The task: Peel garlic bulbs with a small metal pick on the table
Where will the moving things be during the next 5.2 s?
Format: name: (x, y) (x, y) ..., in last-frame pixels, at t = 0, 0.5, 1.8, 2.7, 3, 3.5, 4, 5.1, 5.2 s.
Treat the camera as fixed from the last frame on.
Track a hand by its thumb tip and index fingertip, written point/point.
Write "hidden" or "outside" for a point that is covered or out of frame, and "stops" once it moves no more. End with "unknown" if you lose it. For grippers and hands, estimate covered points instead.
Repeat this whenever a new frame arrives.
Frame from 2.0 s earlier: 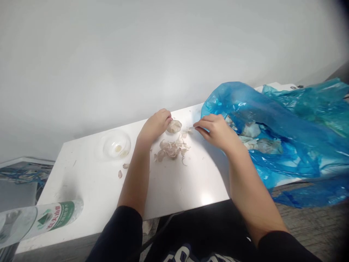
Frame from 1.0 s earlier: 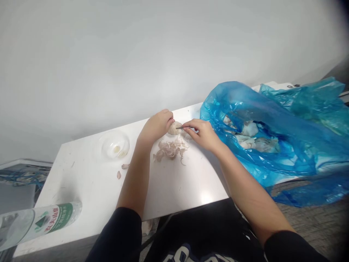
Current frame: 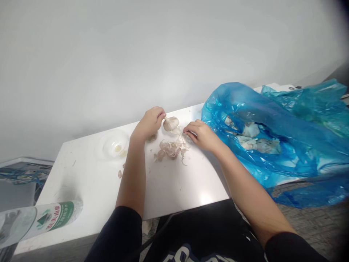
garlic bulb: (171, 124) (171, 123) (176, 124) (172, 119) (174, 120) (174, 120) (176, 121) (172, 117) (171, 116)
small metal pick: (183, 133) (186, 129) (186, 127) (186, 125) (185, 123) (186, 122) (185, 122) (176, 133) (179, 135)
left hand: (163, 114)/(163, 121) (163, 114)/(164, 120) (171, 112)/(171, 118) (161, 110)/(161, 116) (164, 111)/(165, 118) (167, 112)/(166, 118) (169, 114)/(168, 120) (161, 109)/(163, 117) (160, 108)/(161, 116)
right hand: (187, 132)/(183, 135) (191, 129)/(187, 131) (187, 128)/(185, 130) (189, 126)/(187, 126) (188, 124)/(185, 124) (188, 124)/(185, 124) (187, 124)/(184, 125) (181, 134)/(177, 136) (182, 134)/(179, 136)

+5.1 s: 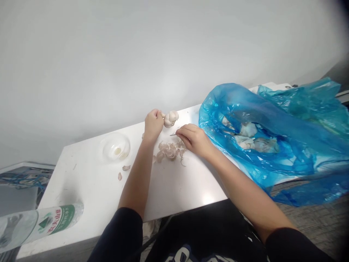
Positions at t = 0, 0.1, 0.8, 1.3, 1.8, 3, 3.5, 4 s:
garlic bulb: (171, 119) (169, 118) (175, 123) (175, 123) (175, 125) (177, 131) (179, 131) (175, 130)
small metal pick: (174, 135) (177, 136) (182, 124) (182, 124) (182, 128) (181, 135) (184, 134) (187, 133)
left hand: (159, 111)/(161, 119) (158, 111)/(160, 118) (170, 118)/(171, 122) (171, 118)/(171, 122) (167, 116)/(165, 122) (169, 120)/(172, 124) (174, 122)/(175, 124) (171, 120)/(170, 125)
right hand: (179, 135)/(175, 137) (180, 135)/(178, 137) (186, 126)/(182, 126) (185, 126)/(182, 126) (185, 128)/(181, 131) (184, 134)/(180, 136) (184, 139)/(182, 141) (193, 133)/(191, 135)

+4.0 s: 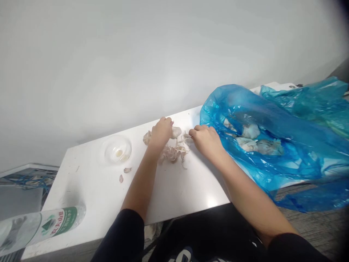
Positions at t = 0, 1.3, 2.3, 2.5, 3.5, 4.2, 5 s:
garlic bulb: (176, 132) (174, 131) (174, 130) (174, 130) (175, 128) (176, 126) (177, 125)
small metal pick: (188, 135) (181, 131) (181, 134) (180, 136) (183, 132) stops
left hand: (171, 122)/(171, 127) (168, 125)/(168, 134) (169, 125)/(167, 132) (169, 124)/(167, 132) (169, 122)/(169, 131) (170, 122)/(168, 130) (170, 121)/(166, 128)
right hand: (193, 135)/(192, 137) (185, 133)/(185, 134) (185, 136)/(184, 138) (185, 137)/(183, 137) (187, 134)/(185, 135) (188, 132)/(186, 132) (188, 130)/(186, 135)

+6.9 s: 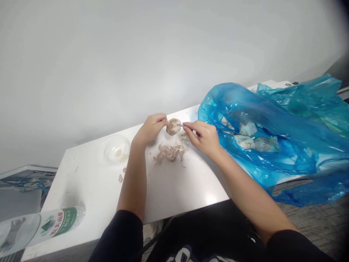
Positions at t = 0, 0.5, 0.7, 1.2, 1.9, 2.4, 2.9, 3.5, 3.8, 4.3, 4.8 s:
garlic bulb: (173, 127) (173, 125) (173, 127) (172, 134) stops
small metal pick: (181, 125) (181, 127) (183, 124) (182, 132) (178, 132) (175, 130) stops
left hand: (166, 122)/(162, 128) (165, 120)/(163, 126) (166, 122)/(164, 128) (166, 130)/(167, 135) (167, 131)/(168, 132) (166, 130)/(168, 133) (167, 130)/(168, 133) (166, 129)/(168, 131) stops
right hand: (185, 127)/(181, 126) (186, 130)/(181, 127) (188, 126)/(184, 124) (185, 133)/(184, 132) (182, 133)/(180, 133) (180, 132)/(176, 131) (180, 133)/(174, 131) (180, 133)/(175, 131) (181, 133)/(176, 131) stops

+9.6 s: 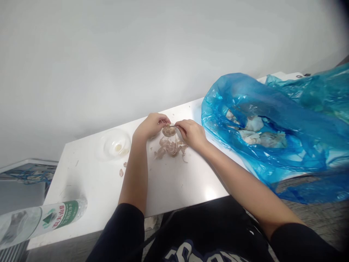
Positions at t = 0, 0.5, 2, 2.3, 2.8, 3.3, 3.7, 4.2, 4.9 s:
small metal pick: (173, 126) (173, 127) (178, 135) (180, 129) (176, 129) stops
left hand: (166, 124)/(170, 127) (168, 125)/(170, 128) (164, 120)/(165, 123) (161, 118)/(161, 121) (163, 119)/(162, 124) (164, 119)/(162, 125) (162, 119)/(161, 125) stops
right hand: (179, 127)/(175, 127) (179, 127)/(174, 127) (183, 135)/(181, 138) (187, 127)/(183, 128) (182, 130)/(175, 129) stops

